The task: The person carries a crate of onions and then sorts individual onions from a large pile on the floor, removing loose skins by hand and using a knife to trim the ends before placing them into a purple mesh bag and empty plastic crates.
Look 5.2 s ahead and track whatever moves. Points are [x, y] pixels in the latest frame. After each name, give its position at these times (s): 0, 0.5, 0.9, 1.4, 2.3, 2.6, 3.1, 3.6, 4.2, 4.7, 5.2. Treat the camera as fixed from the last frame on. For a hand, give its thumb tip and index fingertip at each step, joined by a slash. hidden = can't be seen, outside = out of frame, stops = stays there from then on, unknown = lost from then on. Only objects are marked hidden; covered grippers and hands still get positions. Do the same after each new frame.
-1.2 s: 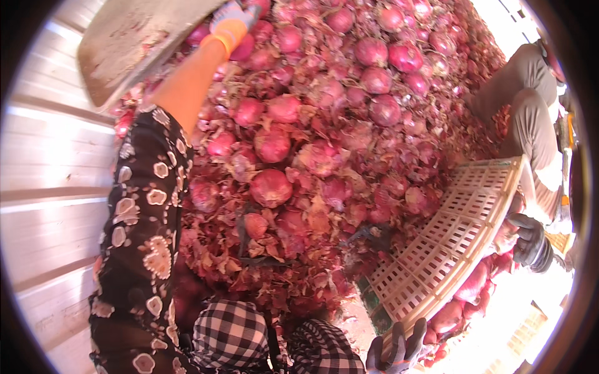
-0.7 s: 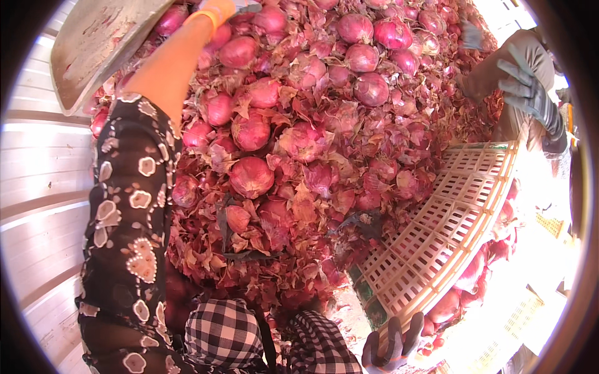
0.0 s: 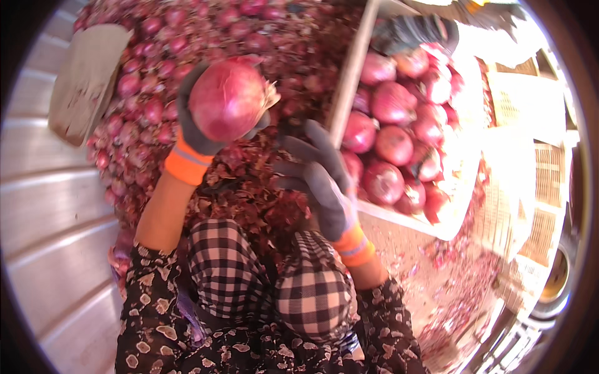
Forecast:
cream plastic crate of red onions: [407, 117] [407, 117] [407, 117] [407, 117] [390, 151] [383, 146] [390, 116] [374, 131] [365, 131] [440, 192] [439, 335]
large red onion with pale stem: [227, 100] [401, 200] [406, 200] [406, 200] [389, 187] [382, 187] [380, 182] [367, 189] [351, 223] [413, 300] outside
smooth round red onion: hidden [394, 269] [384, 282] [384, 283] hidden hidden hidden hidden hidden hidden hidden
left hand: [195, 68]/[258, 65] [399, 184]/[415, 171] [426, 165]/[433, 143] [242, 90]/[248, 69] [308, 193]/[302, 162] [293, 181]/[281, 153] [281, 190]/[295, 160] [296, 217]/[298, 182] [309, 328]/[316, 300] [288, 297]/[282, 272] [426, 349]/[430, 327]
right hand: [308, 170]/[314, 128] [425, 257]/[393, 233] [411, 268]/[382, 252] [408, 268]/[380, 254] [390, 241]/[398, 220] [375, 234]/[381, 213] [373, 216]/[377, 203] [363, 207]/[350, 214] [347, 243]/[338, 233] [398, 304]/[400, 298] outside

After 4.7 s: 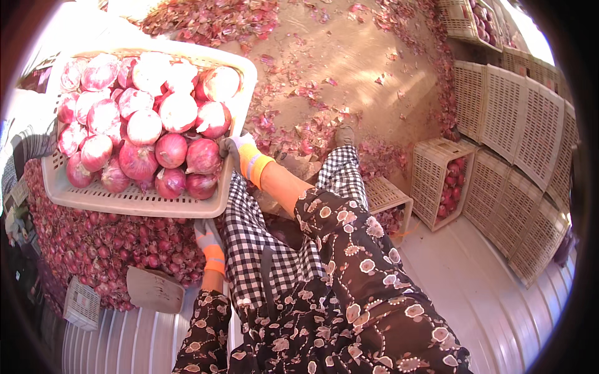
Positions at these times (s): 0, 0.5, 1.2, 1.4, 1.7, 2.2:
cream plastic crate of red onions: [148, 126] [329, 72] [470, 160] [465, 162] [460, 156] [454, 157]
large red onion with pale stem: [203, 156] [389, 144] [465, 229] [453, 231] [452, 222] [443, 219]
left hand: [206, 218]/[201, 213] [227, 163]/[233, 135] [434, 194]/[436, 187] [433, 178]/[432, 171] [432, 146]/[429, 151] [509, 105]/[508, 85]
right hand: [226, 145]/[227, 137] [400, 141]/[403, 137] [447, 231]/[444, 229] [440, 229]/[436, 227] [441, 218]/[435, 219] [439, 216]/[431, 222]

